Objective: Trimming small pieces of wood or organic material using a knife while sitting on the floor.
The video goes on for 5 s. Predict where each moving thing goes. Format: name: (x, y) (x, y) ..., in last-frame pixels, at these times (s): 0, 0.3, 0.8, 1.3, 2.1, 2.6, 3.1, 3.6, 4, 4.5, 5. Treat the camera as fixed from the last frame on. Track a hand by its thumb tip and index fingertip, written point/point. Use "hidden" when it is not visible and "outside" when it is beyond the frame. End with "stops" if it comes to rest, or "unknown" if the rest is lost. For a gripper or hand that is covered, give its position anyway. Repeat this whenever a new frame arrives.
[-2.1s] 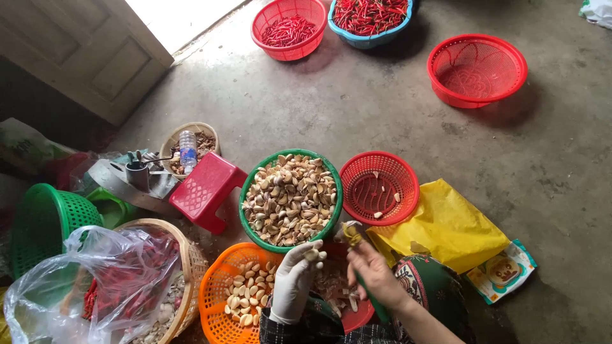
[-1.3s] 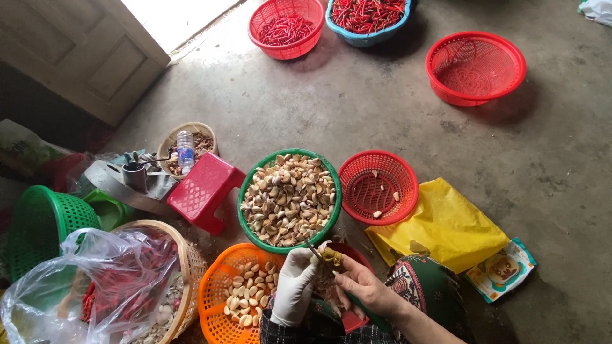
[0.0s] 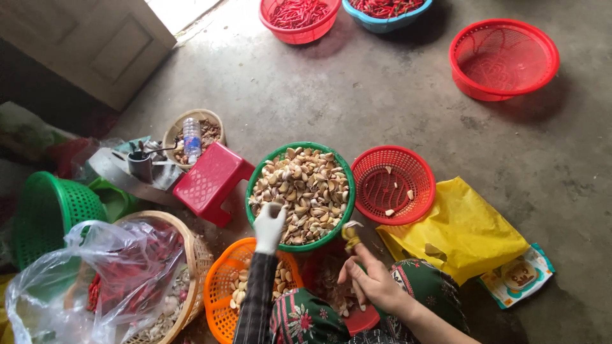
green-handled knife: (363, 268) (338, 270) (333, 278) (349, 279) (353, 272) (366, 282) (339, 277) (337, 276) (355, 285) (353, 277) (339, 269)
garlic clove: (275, 209) (307, 251) (312, 261) (323, 257) (327, 257) (311, 255) (318, 257) (319, 263) (313, 259) hidden hidden
left hand: (284, 210)/(281, 209) (310, 261)/(309, 248) (320, 274)/(314, 253) (327, 265)/(319, 257) (322, 264)/(322, 257) (310, 258)/(315, 245) (322, 265)/(317, 252) (323, 270)/(317, 253) (314, 263)/(310, 252) (297, 217)/(295, 212) (317, 260)/(319, 248)
right hand: (349, 263)/(344, 237) (333, 275)/(324, 243) (333, 282)/(319, 254) (350, 280)/(335, 261) (353, 271)/(335, 255) (359, 264)/(344, 242) (345, 284)/(329, 252) (339, 283)/(326, 256) (349, 271)/(335, 250) (349, 271)/(334, 250) (341, 273)/(329, 243)

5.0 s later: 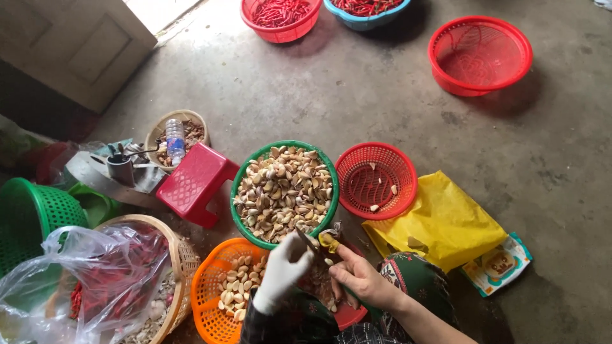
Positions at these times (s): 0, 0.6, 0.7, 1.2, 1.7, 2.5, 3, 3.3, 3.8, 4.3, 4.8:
green-handled knife: (331, 265) (328, 266) (327, 271) (325, 266) (343, 282) (350, 273) (326, 276) (324, 275) (329, 271) stops
left hand: (309, 256)/(311, 245) (316, 266)/(312, 246) (320, 268)/(314, 248) (310, 254)/(317, 248) (307, 251)/(308, 241) (305, 254)/(311, 245) (299, 253)/(305, 239) (303, 256)/(311, 244) stops
right hand: (333, 269)/(320, 238) (331, 271)/(318, 252) (331, 276)/(315, 258) (325, 270)/(312, 250) (331, 266)/(320, 235) (341, 253)/(327, 238) (326, 279)/(313, 248) (326, 280)/(312, 254) (332, 272)/(315, 248) (326, 278)/(313, 247) (331, 278)/(315, 253)

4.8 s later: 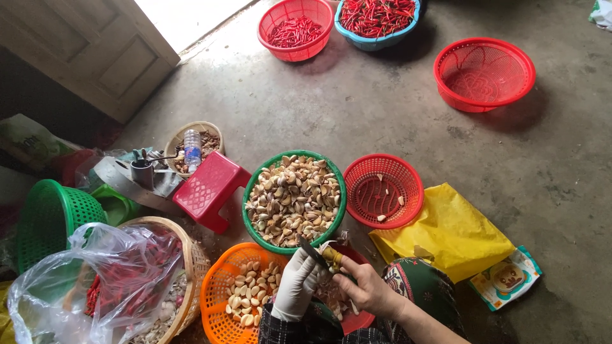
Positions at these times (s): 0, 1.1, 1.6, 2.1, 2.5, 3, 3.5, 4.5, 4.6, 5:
green-handled knife: (336, 273) (332, 273) (332, 272) (352, 278) (332, 272) (332, 272) (332, 272) (351, 274) stops
left hand: (313, 256)/(321, 247) (323, 264)/(317, 247) (322, 263)/(316, 249) (318, 258)/(312, 237) (318, 259)/(315, 240) stops
right hand: (338, 278)/(322, 254) (333, 276)/(320, 251) (335, 276)/(320, 253) (342, 262)/(330, 237) (334, 277)/(322, 246) (333, 277)/(321, 251) (333, 277)/(322, 251) (350, 263)/(327, 248) (348, 264)/(325, 249) (348, 264)/(324, 252)

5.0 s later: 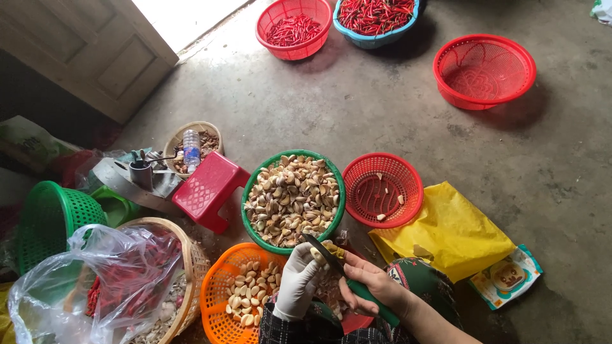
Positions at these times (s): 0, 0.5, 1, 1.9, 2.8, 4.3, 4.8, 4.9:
green-handled knife: (348, 278) (349, 279) (348, 279) (353, 276) (340, 269) (347, 260) (352, 267) (353, 271)
left hand: (319, 260)/(318, 245) (323, 262)/(320, 250) (318, 264)/(318, 251) (315, 257)/(316, 243) (323, 257)/(321, 245) (285, 205)/(281, 195) (292, 205)/(297, 200) (292, 205)/(290, 200)
right hand: (348, 266)/(324, 253) (346, 268)/(324, 251) (346, 269)/(324, 252) (351, 263)/(333, 239) (342, 276)/(328, 249) (350, 266)/(337, 245) (349, 262)/(337, 240) (348, 258)/(337, 240)

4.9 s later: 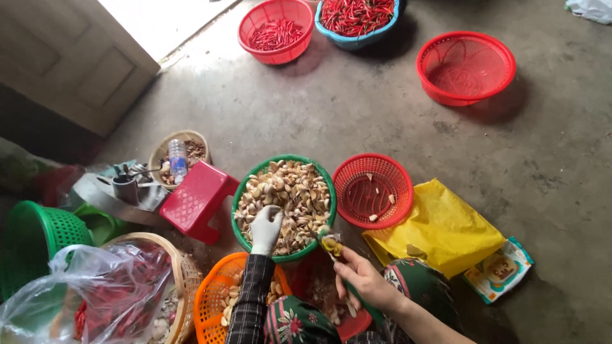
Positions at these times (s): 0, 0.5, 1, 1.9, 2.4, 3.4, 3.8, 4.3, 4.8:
green-handled knife: (344, 278) (432, 279) (486, 297) (347, 310) (328, 309) (340, 308) (343, 310) (367, 305) (334, 307)
garlic clove: (277, 212) hidden hidden (326, 294) (312, 301) (314, 286) (313, 288) (301, 276) (307, 276)
left hand: (280, 215)/(278, 210) (332, 244)/(337, 243) (383, 255)/(383, 251) (324, 300)/(326, 283) (309, 314)/(311, 292) (310, 293)/(312, 282) (311, 293)/(314, 287) (293, 275)/(307, 267) (300, 280)/(308, 273)
right hand: (338, 266)/(326, 247) (435, 270)/(425, 252) (495, 300)/(469, 263) (349, 321)/(330, 284) (331, 322)/(315, 290) (337, 303)/(319, 277) (337, 300)/(321, 278) (361, 281)/(346, 251) (334, 312)/(319, 279)

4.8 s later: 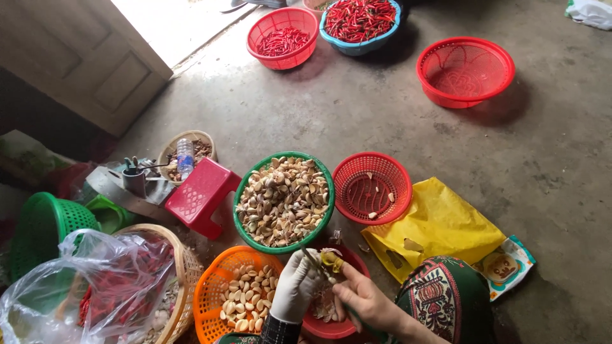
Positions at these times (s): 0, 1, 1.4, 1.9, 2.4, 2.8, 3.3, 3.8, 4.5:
green-handled knife: (337, 286) (324, 289) (330, 276) (322, 237) (312, 253) (315, 260) (333, 258) (330, 263) (346, 246)
garlic clove: hidden hidden hidden (290, 218) (297, 237) (299, 241) (301, 237) (300, 234) (294, 239)
left hand: (306, 259)/(314, 254) (270, 229)/(269, 220) (273, 199)/(271, 201) (283, 224)/(285, 210) (292, 241)/(289, 224) (287, 239)/(297, 228) (296, 240)/(299, 222) (293, 238)/(301, 232) (290, 243)/(294, 219)
right hand: (337, 289)/(324, 260) (332, 297)/(312, 273) (335, 282)/(319, 261) (320, 240)/(312, 209) (312, 258)/(300, 233) (311, 257)/(300, 238) (323, 241)/(314, 209) (321, 248)/(305, 236) (338, 228)/(327, 197)

